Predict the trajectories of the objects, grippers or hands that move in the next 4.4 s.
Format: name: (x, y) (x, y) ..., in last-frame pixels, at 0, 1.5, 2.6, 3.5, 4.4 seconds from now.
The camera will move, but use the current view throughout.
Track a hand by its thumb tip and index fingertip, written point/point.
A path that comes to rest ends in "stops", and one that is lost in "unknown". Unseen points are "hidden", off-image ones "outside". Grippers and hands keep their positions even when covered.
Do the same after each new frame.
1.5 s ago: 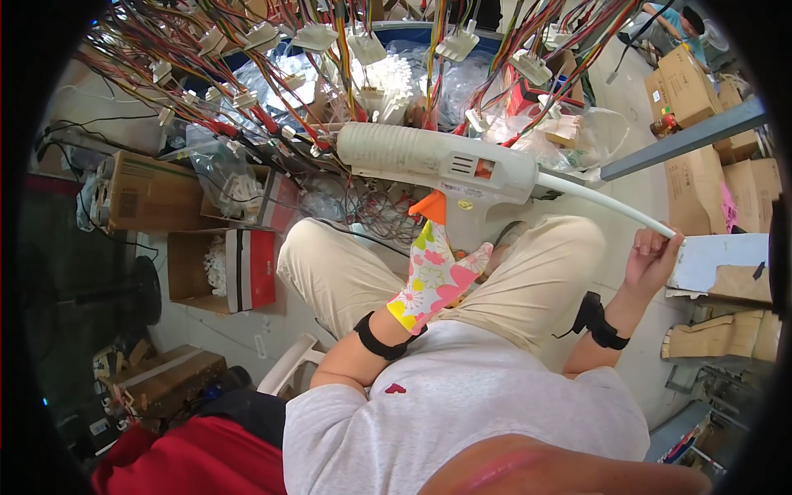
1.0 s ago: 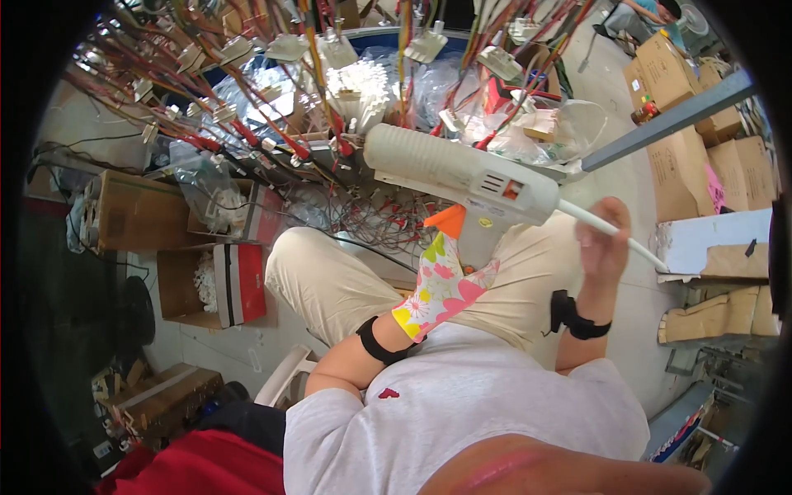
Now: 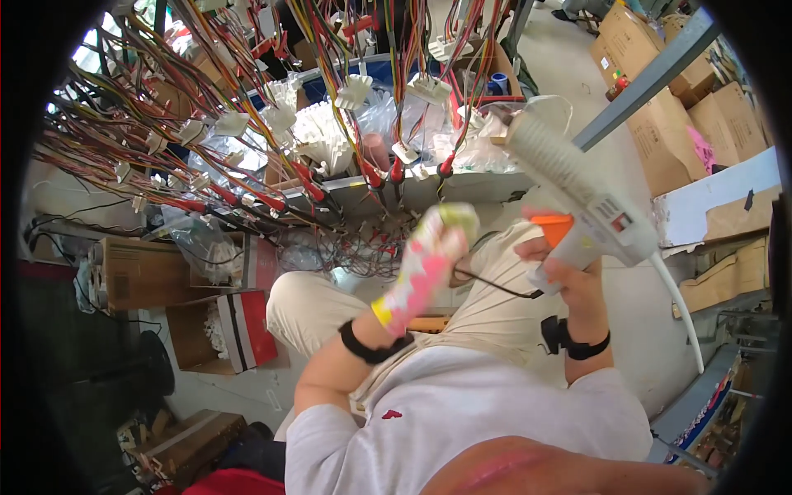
white hot glue gun with glue stick: (582, 198) (531, 204) (537, 205) (540, 205) (541, 200)
white connector with colored wires: (429, 88) (402, 125) (413, 126) stops
left hand: (470, 234)/(475, 209) (398, 134)/(404, 124) (407, 135)/(402, 115) (404, 138)/(402, 115) (407, 137)/(414, 130)
right hand: (551, 267)/(544, 208) (514, 261)/(507, 221) (519, 264)/(516, 222) (523, 262)/(520, 219) (527, 251)/(521, 202)

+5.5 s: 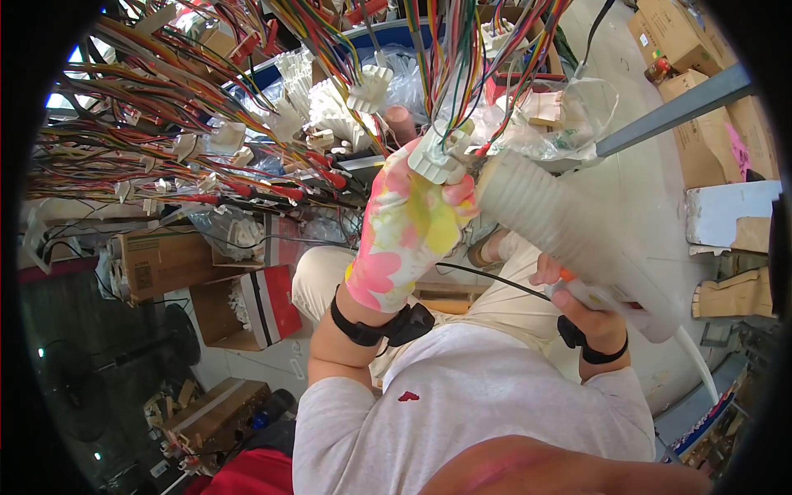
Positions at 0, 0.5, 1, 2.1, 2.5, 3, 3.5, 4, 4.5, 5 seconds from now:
left hand: (406, 156)/(445, 138) (396, 159)/(437, 142) (383, 143)/(435, 137) (390, 141)/(447, 146) (391, 143)/(427, 135) (385, 142)/(439, 143) (391, 141)/(432, 148) (390, 135)/(439, 152) (391, 139)/(436, 152) (395, 140)/(437, 149)

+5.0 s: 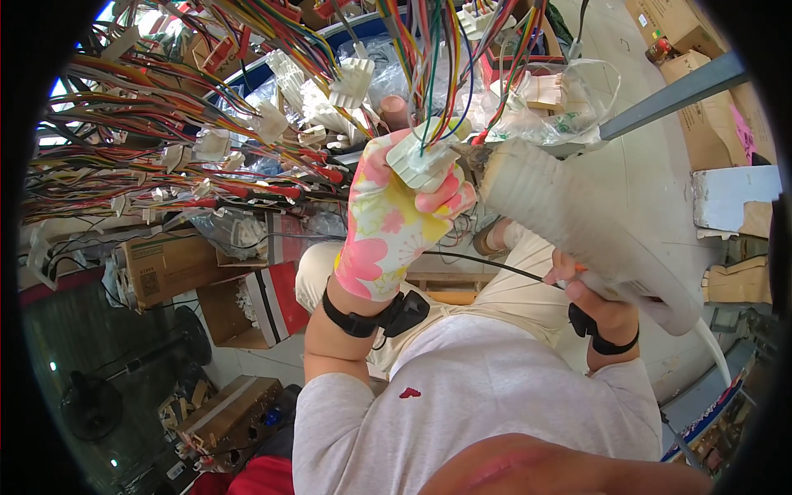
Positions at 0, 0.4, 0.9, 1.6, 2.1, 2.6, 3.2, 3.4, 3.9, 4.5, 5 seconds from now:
white connector with colored wires: (422, 161) (430, 163) (433, 163) (434, 151) (439, 141) (445, 141) (442, 139) (439, 140) stops
left hand: (381, 137)/(426, 143) (393, 138)/(437, 152) (391, 138)/(437, 150) (392, 155)/(431, 132) (413, 147)/(448, 131) (421, 152)/(437, 140) (411, 148)/(433, 127) (415, 151)/(444, 125) (410, 151)/(427, 127) (414, 148)/(444, 137) (410, 152)/(437, 126)
right hand: (563, 283)/(567, 243) (563, 285)/(563, 243) (563, 283)/(566, 248) (561, 291)/(563, 243) (567, 284)/(568, 226) (564, 288)/(568, 229) (567, 287)/(573, 223) stops

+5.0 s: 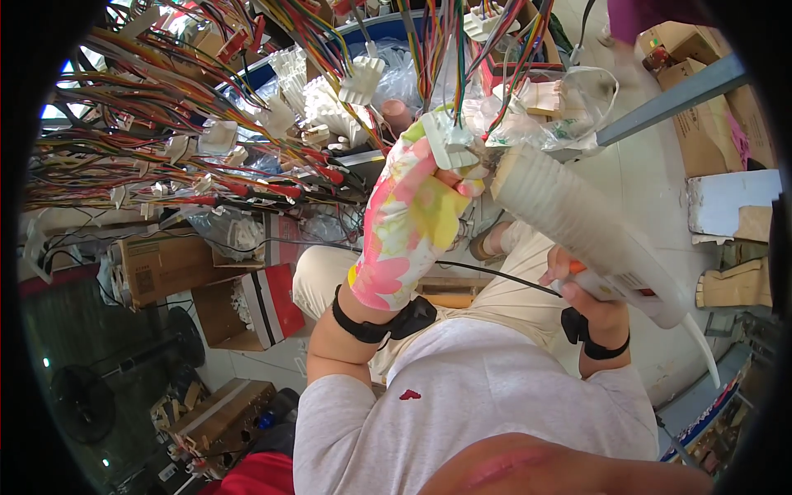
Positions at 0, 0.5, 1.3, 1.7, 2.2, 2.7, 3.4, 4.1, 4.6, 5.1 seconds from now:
white hot glue gun with glue stick: (589, 233) (585, 238) (582, 238) (598, 256) (609, 254) (625, 239) (640, 239) (654, 240) (659, 243) (662, 265)
white connector with colored wires: (450, 140) (453, 143) (447, 122) (436, 95) (448, 93) (462, 91) stops
white connector with colored wires: (489, 24) (489, 24) (489, 24) (489, 24) (489, 24) (489, 24) (489, 24) (489, 24) (533, 51) (562, 149)
left hand: (420, 150)/(446, 127) (424, 151)/(431, 134) (409, 138)/(437, 119) (403, 117)/(434, 99) (407, 181)/(446, 171) (459, 151)/(480, 126) (484, 115)/(469, 81) (501, 75)/(483, 26) (513, 70)/(519, 39) (524, 190)/(531, 136)
right hand: (567, 286)/(569, 224) (563, 292)/(565, 232) (563, 294)/(572, 232) (571, 316)/(575, 240) (571, 322)/(591, 252) (577, 300)/(592, 228) (594, 301)/(612, 230) (605, 299)/(624, 232) (611, 304)/(628, 233) (615, 330)/(634, 249)

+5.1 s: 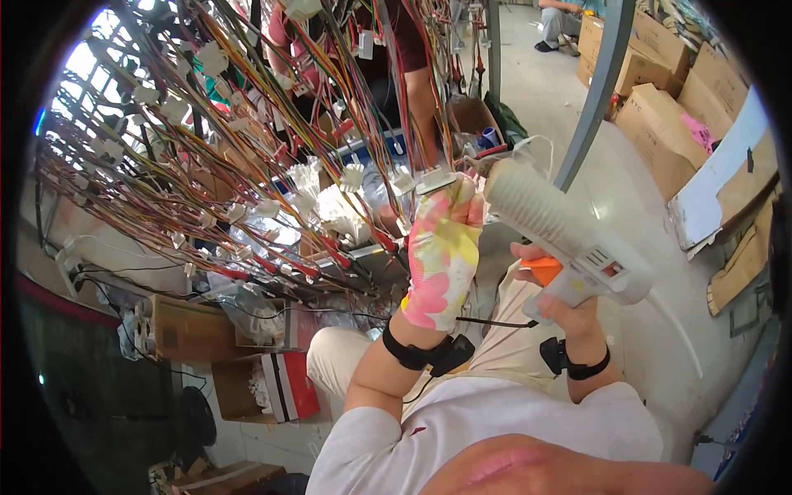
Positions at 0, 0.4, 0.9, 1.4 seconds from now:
white hot glue gun with glue stick: (566, 238) (579, 228) (601, 179) (616, 164)
white connector with colored wires: (436, 182) (479, 189) (504, 194) (508, 202)
left hand: (441, 220)/(443, 190) (472, 216)/(479, 190) (530, 198)/(533, 177) (532, 211)/(530, 192)
right hand: (545, 299)/(541, 238) (548, 294)/(551, 231) (554, 257)/(569, 192) (559, 211)/(585, 158)

